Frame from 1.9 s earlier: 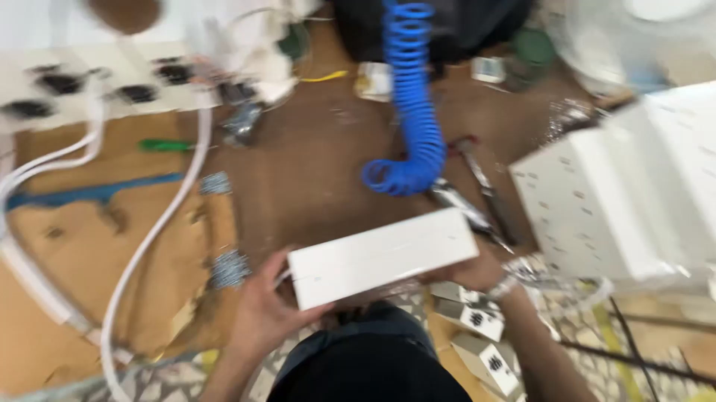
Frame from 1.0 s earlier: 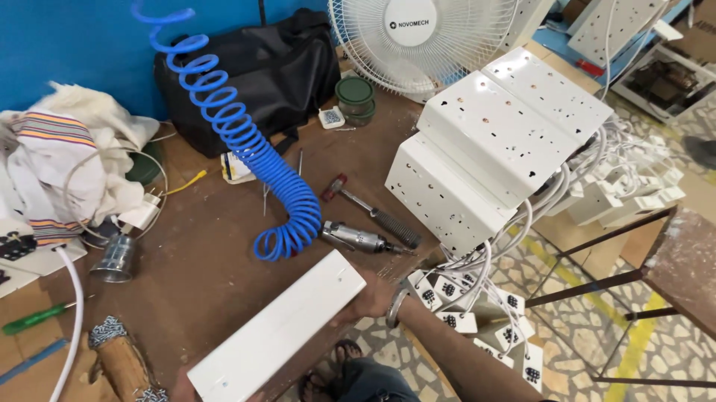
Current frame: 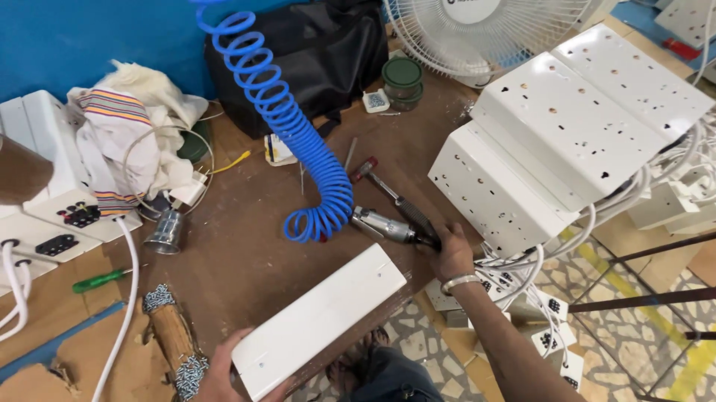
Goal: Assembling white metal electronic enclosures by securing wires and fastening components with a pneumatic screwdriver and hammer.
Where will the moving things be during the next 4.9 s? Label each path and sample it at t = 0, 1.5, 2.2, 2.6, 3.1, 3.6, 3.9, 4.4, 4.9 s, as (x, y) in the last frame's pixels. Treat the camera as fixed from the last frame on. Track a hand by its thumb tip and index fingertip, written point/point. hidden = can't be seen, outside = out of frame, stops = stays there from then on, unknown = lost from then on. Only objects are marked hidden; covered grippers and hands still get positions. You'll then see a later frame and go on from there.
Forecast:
white metal enclosure: (320, 322) (418, 287) (479, 190) (493, 201) (490, 206) (477, 210) stops
red-tipped hammer with black grip: (399, 202) (367, 181) stops
silver pneumatic screwdriver: (387, 227) (353, 212) stops
left hand: (286, 382)/(246, 331) (347, 270)/(379, 263) (424, 184)/(428, 194) (439, 126)/(429, 127) (476, 136)/(474, 130) (464, 133)/(453, 113) (485, 136)/(483, 102) (493, 130)/(494, 103) (491, 129)/(489, 103)
right hand: (421, 248)/(434, 221) (437, 331)/(474, 266) (481, 216)/(500, 188) (598, 251)/(580, 249) (586, 231)/(556, 219) (593, 219)/(574, 216) (587, 204)/(590, 194) stops

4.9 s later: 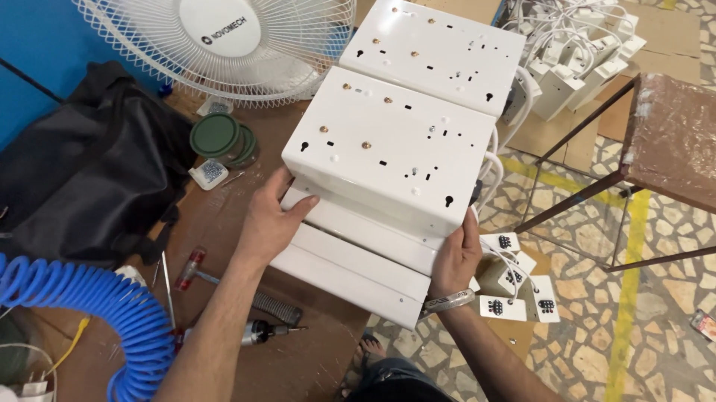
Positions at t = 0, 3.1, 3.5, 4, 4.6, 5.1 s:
red-tipped hammer with black grip: (222, 285) (222, 285) (222, 285) (222, 285) (259, 310) outside
left hand: (315, 199)/(300, 163) outside outside outside outside outside
right hand: (459, 224)/(460, 199) outside outside outside (277, 324)/(272, 305) outside

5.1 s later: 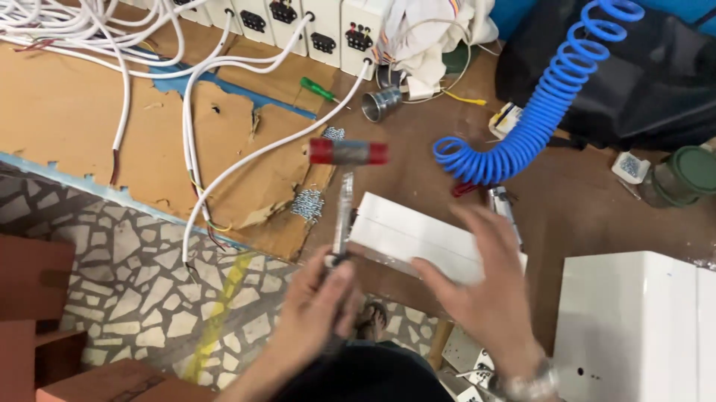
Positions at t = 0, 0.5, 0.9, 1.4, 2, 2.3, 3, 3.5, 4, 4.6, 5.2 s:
white metal enclosure: (431, 243) (408, 236) (408, 228) (416, 226) (413, 234) (423, 245) (426, 243) (429, 241) (429, 242) (435, 243) (429, 256)
red-tipped hammer with black grip: (340, 246) (280, 252) (286, 253) (293, 252) (499, 304) (503, 247) (510, 175) (595, 238) (595, 267) (550, 244) (550, 244)
silver pneumatic screwdriver: (503, 212) (503, 212) (503, 212) (503, 212) (503, 212) (503, 212) (503, 212) (503, 212) (503, 212) (499, 217) (604, 260)
blue coiled air hose: (543, 112) (543, 112) (543, 112) (543, 112) (543, 112) (543, 112) (543, 112) (543, 112) (543, 112) (543, 112) (584, 133)
left hand: (349, 270)/(358, 266) (293, 266)/(306, 263) (299, 269)/(306, 258) (298, 263)/(306, 257) (405, 276)/(414, 217) (431, 285)/(444, 221) (449, 283)/(450, 218) (492, 287)/(486, 229) (490, 287)/(488, 226) (443, 274)/(443, 213) (297, 215)/(286, 208)
right hand: (421, 260)/(454, 212) (349, 243)/(381, 185) (347, 236)/(379, 178) (353, 234)/(385, 176) (457, 319)/(465, 310) (505, 257)/(499, 269) (504, 186)/(520, 214) (581, 252)/(609, 275) (579, 280)/(577, 304) (502, 243)/(531, 223) (612, 259)/(560, 243)

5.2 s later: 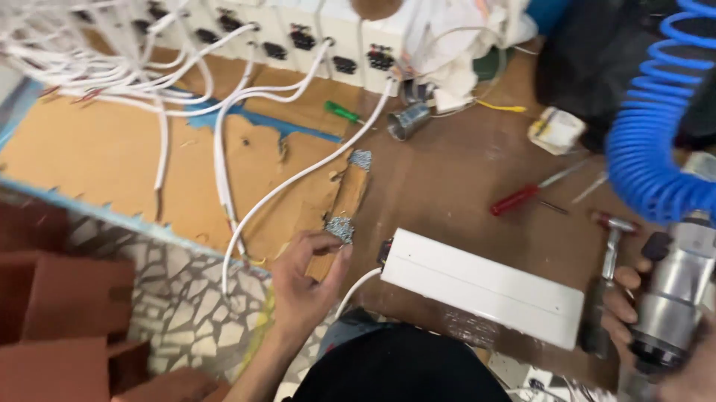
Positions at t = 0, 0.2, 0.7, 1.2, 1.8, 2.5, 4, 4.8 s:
white metal enclosure: (483, 288) (483, 288) (483, 288) (483, 288) (483, 288) (483, 288) (484, 275) (471, 267)
silver pneumatic screwdriver: (677, 285) (631, 311) (623, 365) (620, 354) outside (687, 338) (561, 242) (562, 247)
blue coiled air hose: (643, 151) (600, 190) (678, 233) (587, 211) (625, 216) (623, 188) (512, 123) (522, 135)
small metal screw: hidden hidden hidden hidden hidden (474, 331) (439, 254) (439, 253)
left hand: (347, 250)/(336, 244) (370, 253)/(362, 242) outside/(515, 391) (486, 376)/(479, 338) (367, 216)/(355, 216) (463, 342)/(470, 331) (440, 264)/(426, 219) (437, 256)/(432, 244)
right hand: (690, 287)/(625, 268) (675, 312)/(605, 290) (692, 391)/(559, 306) (592, 341)/(565, 306) (698, 400)/(662, 388) (701, 327)/(645, 296) (488, 226)/(491, 201) (477, 227)/(488, 199)

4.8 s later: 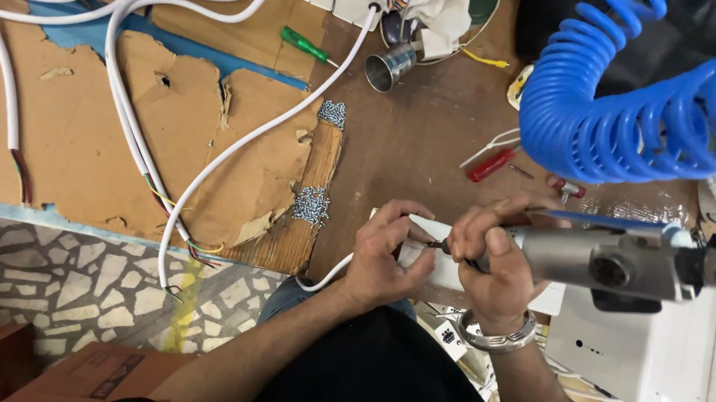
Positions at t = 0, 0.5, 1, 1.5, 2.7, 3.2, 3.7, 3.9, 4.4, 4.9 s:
white metal enclosure: (464, 266) (464, 268) (468, 266) (469, 267) (470, 266) (472, 264) (491, 271) (497, 286) stops
silver pneumatic screwdriver: (573, 259) (570, 262) (561, 262) (552, 248) (539, 249) (539, 239) (550, 236) (650, 280) outside outside
blue coiled air hose: (571, 132) (557, 108) (550, 139) (546, 114) (523, 127) (538, 122) (568, 130) (577, 153) (703, 250) (690, 252)
small metal screw: (427, 245) (428, 244) (425, 246) (424, 244) (424, 244) (426, 239) (438, 256) (443, 263) stops
left hand: (429, 253)/(426, 240) (428, 252)/(425, 239) (428, 255)/(424, 241) (426, 254)/(422, 240) (427, 255)/(422, 240) (429, 252)/(424, 237) (449, 261)/(438, 233) (377, 220)/(376, 201) (316, 192)/(316, 189) (315, 191)/(314, 191)
right hand: (497, 239)/(511, 204) (492, 239)/(503, 214) (484, 240)/(492, 205) (482, 231)/(498, 199) (472, 228)/(488, 198) (473, 221)/(483, 196) (488, 220)/(506, 194) (595, 235)/(610, 213) outside/(683, 372) outside/(707, 388)

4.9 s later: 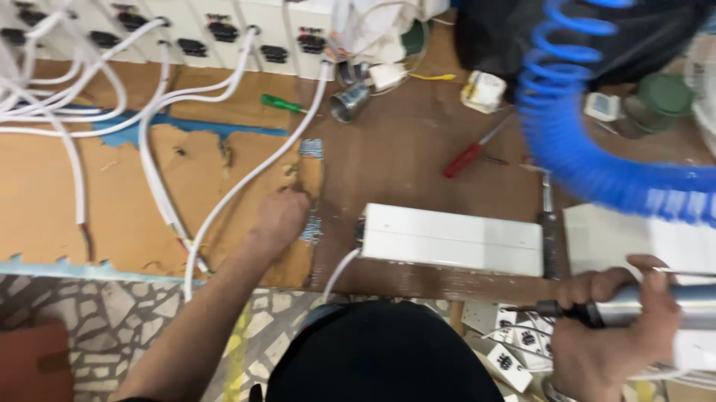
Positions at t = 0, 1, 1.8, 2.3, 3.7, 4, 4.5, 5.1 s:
white metal enclosure: (451, 240) (451, 240) (451, 240) (451, 240) (451, 240) (451, 240) (429, 237) (429, 237)
silver pneumatic screwdriver: (643, 307) (622, 284) (625, 319) (599, 283) outside outside (644, 206) (630, 215)
blue coiled air hose: (576, 156) (591, 98) (600, 145) (528, 119) outside outside (583, 93) (564, 115)
small metal screw: hidden hidden hidden hidden (590, 283) (575, 285) (522, 239) (514, 239)
left hand: (298, 210)/(297, 210) (286, 215)/(285, 219) (309, 186)/(303, 189) (306, 215)/(303, 211) (577, 288)/(581, 279) (574, 291)/(574, 269) (522, 251)/(514, 201) (517, 251)/(503, 193)
right hand: (661, 282)/(636, 269) (635, 268)/(620, 278) (630, 295)/(617, 314) (610, 264)/(592, 255) outside outside (591, 207)/(579, 185) (550, 215)/(560, 189)

